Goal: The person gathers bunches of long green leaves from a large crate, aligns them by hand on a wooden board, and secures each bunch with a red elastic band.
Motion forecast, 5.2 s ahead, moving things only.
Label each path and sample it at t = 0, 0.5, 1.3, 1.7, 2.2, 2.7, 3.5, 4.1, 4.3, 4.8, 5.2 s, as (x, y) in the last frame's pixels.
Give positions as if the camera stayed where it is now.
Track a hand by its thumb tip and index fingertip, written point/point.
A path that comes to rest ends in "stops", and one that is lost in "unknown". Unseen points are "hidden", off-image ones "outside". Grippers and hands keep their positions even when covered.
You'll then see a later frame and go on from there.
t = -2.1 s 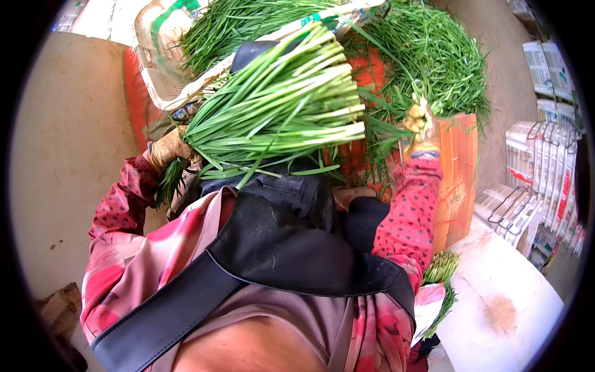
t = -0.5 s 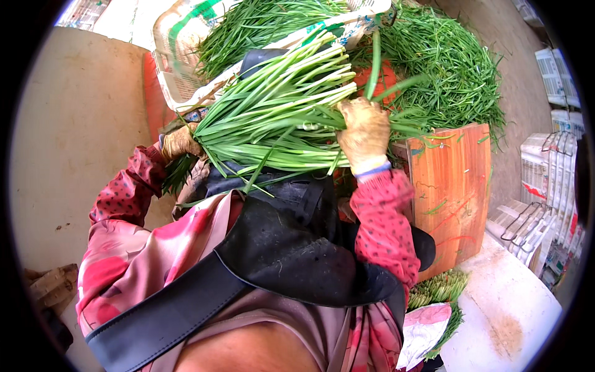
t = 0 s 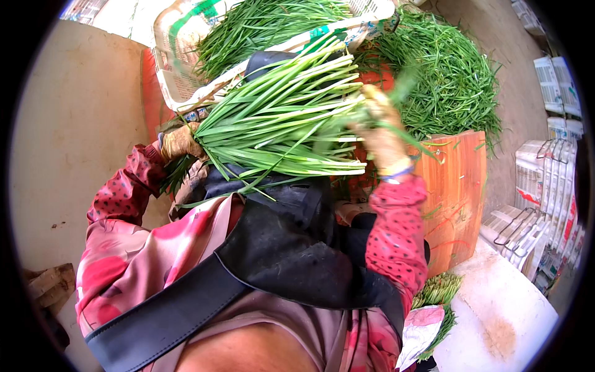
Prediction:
bunch of long green leaves: (277, 119) (278, 119) (282, 115) (340, 82) (295, 102) (290, 108) (304, 124) (304, 127) (311, 127) (308, 125) (305, 124)
left hand: (206, 160)/(220, 141) (206, 158)/(220, 141) (210, 152)/(221, 139) (257, 58)/(284, 42) (213, 118)/(246, 100) (211, 127)/(249, 115) (227, 127)/(265, 132) (229, 130)/(264, 134) (235, 132)/(264, 132) (231, 134)/(260, 132) (235, 137)/(255, 135)
right hand: (365, 115)/(368, 98) (334, 102)/(347, 94) (356, 120)/(355, 120) (347, 144)/(341, 139) (401, 144)/(391, 136) (348, 148)/(356, 141) (414, 134)/(405, 130) (392, 92)/(386, 93) (412, 107)/(404, 104) (396, 125)/(395, 120) (411, 113)/(408, 110)

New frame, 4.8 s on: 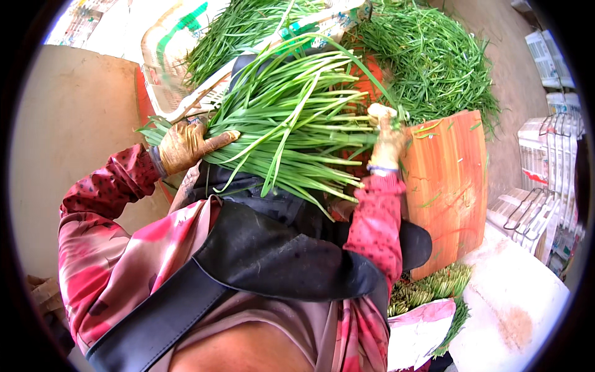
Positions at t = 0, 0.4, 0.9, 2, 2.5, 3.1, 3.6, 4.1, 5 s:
bunch of long green leaves: (282, 123) (279, 122) (285, 121) (273, 120) (270, 117) (265, 117) (270, 121) (267, 121) (277, 129)
left hand: (210, 141)/(235, 135) (213, 144)/(232, 140) (210, 142)/(236, 136) (201, 152)/(227, 130) (201, 135)/(236, 121) (198, 145)/(222, 122) (194, 145)/(221, 124) (197, 146)/(224, 128) (229, 153)/(208, 139)
right hand: (373, 108)/(372, 104) (388, 94)/(386, 92) (375, 90)/(371, 94) (356, 145)/(348, 147) (297, 115)/(297, 120) (360, 168)/(359, 162) (364, 166)/(358, 162) (378, 147)/(364, 148) (355, 82)/(353, 74)

